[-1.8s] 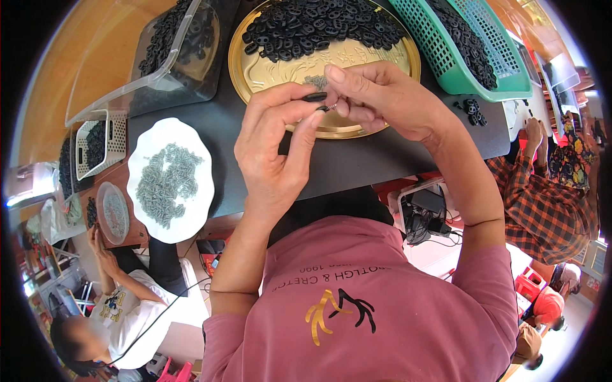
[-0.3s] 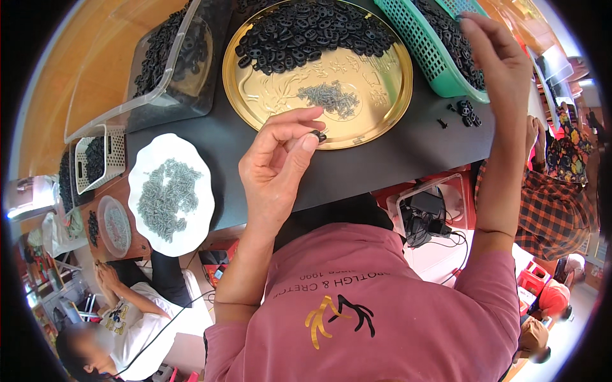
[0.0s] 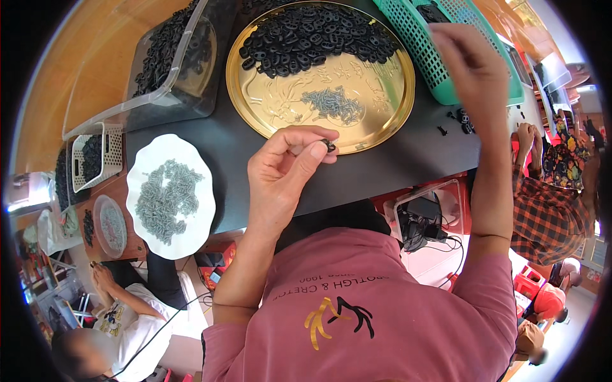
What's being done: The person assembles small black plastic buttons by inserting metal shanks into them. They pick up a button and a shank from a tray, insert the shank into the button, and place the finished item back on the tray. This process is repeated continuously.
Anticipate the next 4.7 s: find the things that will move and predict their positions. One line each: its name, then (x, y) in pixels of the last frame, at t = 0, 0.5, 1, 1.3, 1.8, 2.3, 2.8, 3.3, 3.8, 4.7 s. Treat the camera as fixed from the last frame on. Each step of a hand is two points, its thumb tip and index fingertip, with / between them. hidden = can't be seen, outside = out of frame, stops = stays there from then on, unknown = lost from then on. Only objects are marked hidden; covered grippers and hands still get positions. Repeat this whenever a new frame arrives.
small black plastic button insert: (328, 146) (329, 144) (327, 144) (325, 143) (326, 132) (334, 147) (336, 144) (337, 147) (343, 146) (338, 143)
black oval plastic button shell: hidden (323, 66) (327, 64) (327, 66) (337, 85) (348, 107) (352, 122) (355, 123) (354, 130) (344, 128)
left hand: (318, 145)/(324, 142) (318, 143)/(324, 140) (318, 144)/(323, 139) (316, 142)/(320, 138) (316, 132)/(322, 126) (325, 147)/(329, 138) (324, 146)/(331, 135) (325, 150)/(330, 142) (333, 147)/(337, 143) (326, 147)/(331, 139)
right hand: (437, 42)/(432, 29) (334, 66)/(335, 61) (334, 64)/(337, 57) (332, 68)/(341, 62) (346, 85)/(345, 91) (357, 114)/(352, 102) (362, 131)/(357, 115) (365, 132)/(357, 112) (370, 135)/(360, 121) (356, 132)/(346, 124)

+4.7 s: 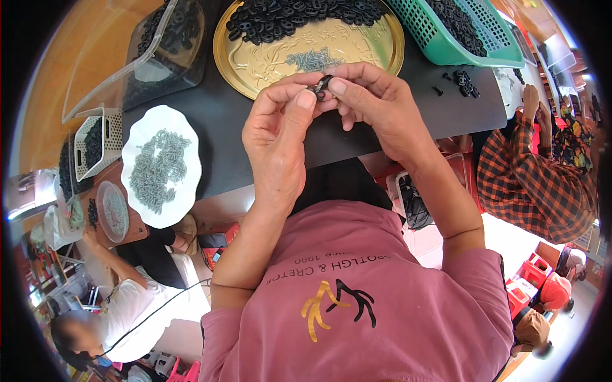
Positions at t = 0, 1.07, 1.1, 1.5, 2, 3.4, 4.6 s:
small black plastic button insert: (317, 93) (326, 97) (326, 98) (328, 103) (326, 102) (313, 88) (319, 95)
black oval plastic button shell: (326, 82) (338, 82) (337, 82) (337, 89) (337, 87) (321, 79) (321, 86)
left hand: (304, 97)/(310, 90) (317, 94)/(320, 95) (317, 95)/(320, 95) (322, 100)/(322, 101) (319, 98)/(319, 100) (304, 92)/(313, 90) (317, 101)/(312, 87)
right hand: (337, 84)/(328, 79) (346, 76)/(337, 69) (345, 76)/(336, 70) (344, 84)/(336, 77) (343, 85)/(335, 78) (334, 82)/(325, 68) (335, 83)/(324, 72)

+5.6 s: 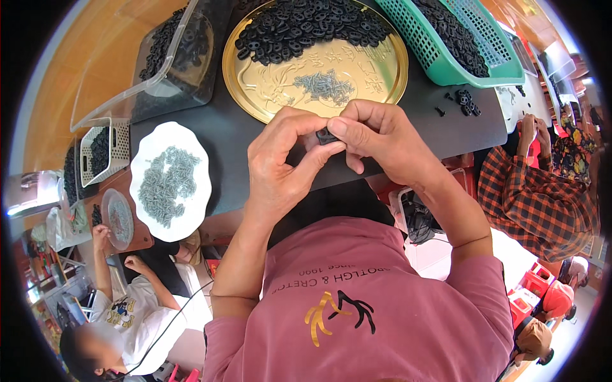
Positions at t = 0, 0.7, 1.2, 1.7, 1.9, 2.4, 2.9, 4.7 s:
black oval plastic button shell: hidden hidden hidden (333, 38) (338, 39) (338, 53) (353, 59) (358, 50)
left hand: (334, 147)/(326, 127) (337, 140)/(332, 107) (331, 135)/(330, 119) (332, 137)/(333, 122) (332, 136)/(332, 122) (323, 130)/(325, 116) (324, 131)/(326, 116) (327, 132)/(328, 120)
right hand: (334, 124)/(340, 142) (450, 26)/(440, 25) (352, 37)/(349, 28) (335, 44)/(337, 35) (343, 44)/(344, 36) (352, 46)/(342, 54) (366, 61)/(367, 56) (367, 39)/(362, 36)

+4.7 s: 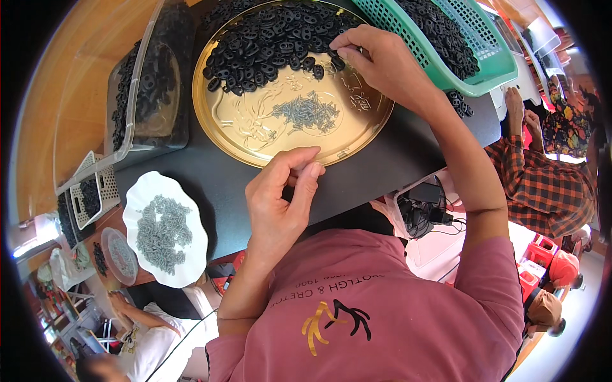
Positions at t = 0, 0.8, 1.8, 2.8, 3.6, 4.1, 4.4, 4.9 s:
small black plastic button insert: hidden hidden (304, 67) (314, 180) (288, 188) (291, 185) (282, 181) (295, 158)
left hand: (314, 167)/(314, 152) (311, 166)/(311, 152) (313, 167)/(313, 152) (307, 189)/(305, 178) (288, 193)/(282, 183) (287, 192)/(283, 176) (277, 186)/(275, 171) (291, 165)/(291, 151)
right hand: (346, 50)/(341, 46) (323, 73)/(314, 61) (306, 69)/(312, 61) (326, 186)/(325, 176) (316, 140)/(317, 132) (300, 129)/(300, 121) (306, 120)/(303, 113) (315, 150)/(308, 143)

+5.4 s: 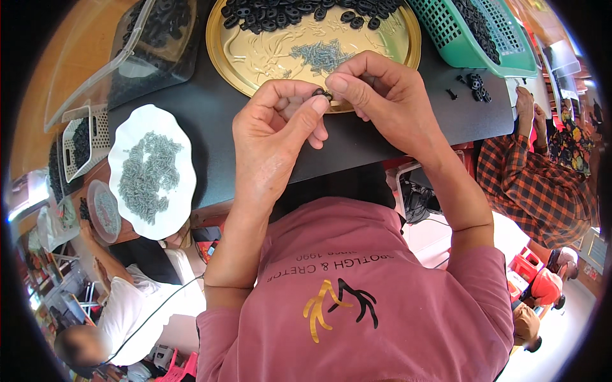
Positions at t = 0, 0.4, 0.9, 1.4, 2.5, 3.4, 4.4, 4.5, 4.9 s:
small black plastic button insert: (322, 95) (321, 96) (318, 91) (328, 95) (313, 89) (305, 81) (320, 85) (324, 86) (327, 90)
black oval plastic button shell: (347, 16) (347, 16) (347, 16) (347, 16) (348, 18) (327, 16) (337, 54) (335, 52) (341, 49)
left hand: (320, 101)/(316, 90) (321, 99)/(319, 93) (314, 94)/(316, 83) (322, 96)/(322, 91) (307, 90)/(307, 86) (297, 84)/(300, 77) (309, 89)/(312, 74) (315, 92)/(315, 76) (317, 95)/(318, 81)
right hand: (334, 84)/(331, 85) (330, 90)/(333, 88) (336, 83)/(335, 85) (341, 91)/(345, 83) (354, 16)/(353, 13) (337, 19)/(334, 12) (349, 59)/(337, 45) (347, 60)/(333, 41) (353, 59)/(333, 39)

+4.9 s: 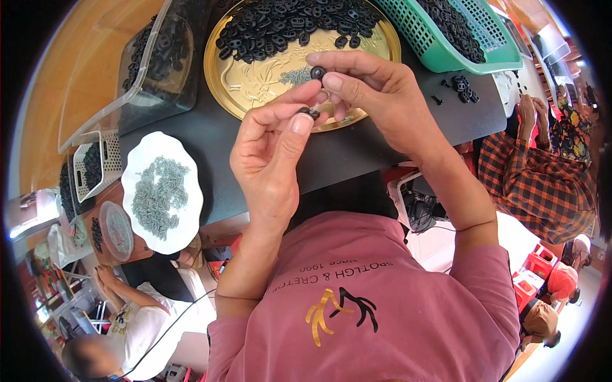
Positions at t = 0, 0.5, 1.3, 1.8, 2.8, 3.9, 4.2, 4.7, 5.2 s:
small black plastic button insert: (309, 113) (311, 104) (314, 107) (312, 107) (315, 132) hidden hidden hidden hidden
black oval plastic button shell: (318, 74) (326, 84) (314, 98) (310, 100) (316, 129) hidden hidden hidden hidden
black oval plastic button shell: hidden hidden hidden hidden hidden (307, 42) (322, 43) (322, 43) hidden
black oval plastic button shell: hidden hidden hidden hidden hidden hidden hidden (359, 44) (342, 47)
left hand: (299, 118)/(300, 105) (299, 106)/(302, 99) (306, 106)/(308, 104) (304, 111)/(304, 108) (330, 135)/(321, 118) (323, 134)/(320, 132) stops
right hand: (329, 82)/(313, 64) (342, 84)/(333, 74) (332, 99)/(324, 87) (326, 101)/(323, 95) (326, 121)/(312, 96) (320, 42)/(316, 37) (347, 30)/(343, 29) (364, 44)/(358, 35) (345, 50)/(340, 43)

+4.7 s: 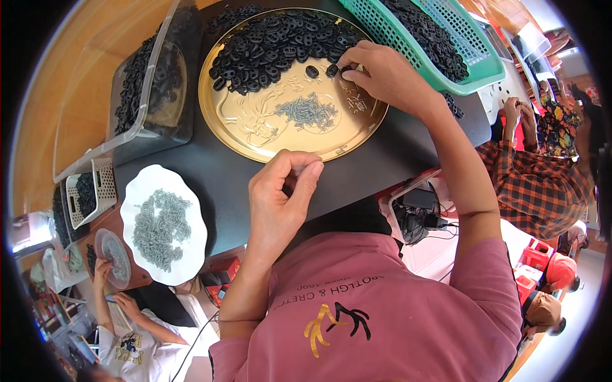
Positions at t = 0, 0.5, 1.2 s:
black oval plastic button shell: (347, 71) (331, 75) hidden
right hand: (352, 71)/(346, 61) (334, 79)/(329, 71) (354, 62)/(351, 54)

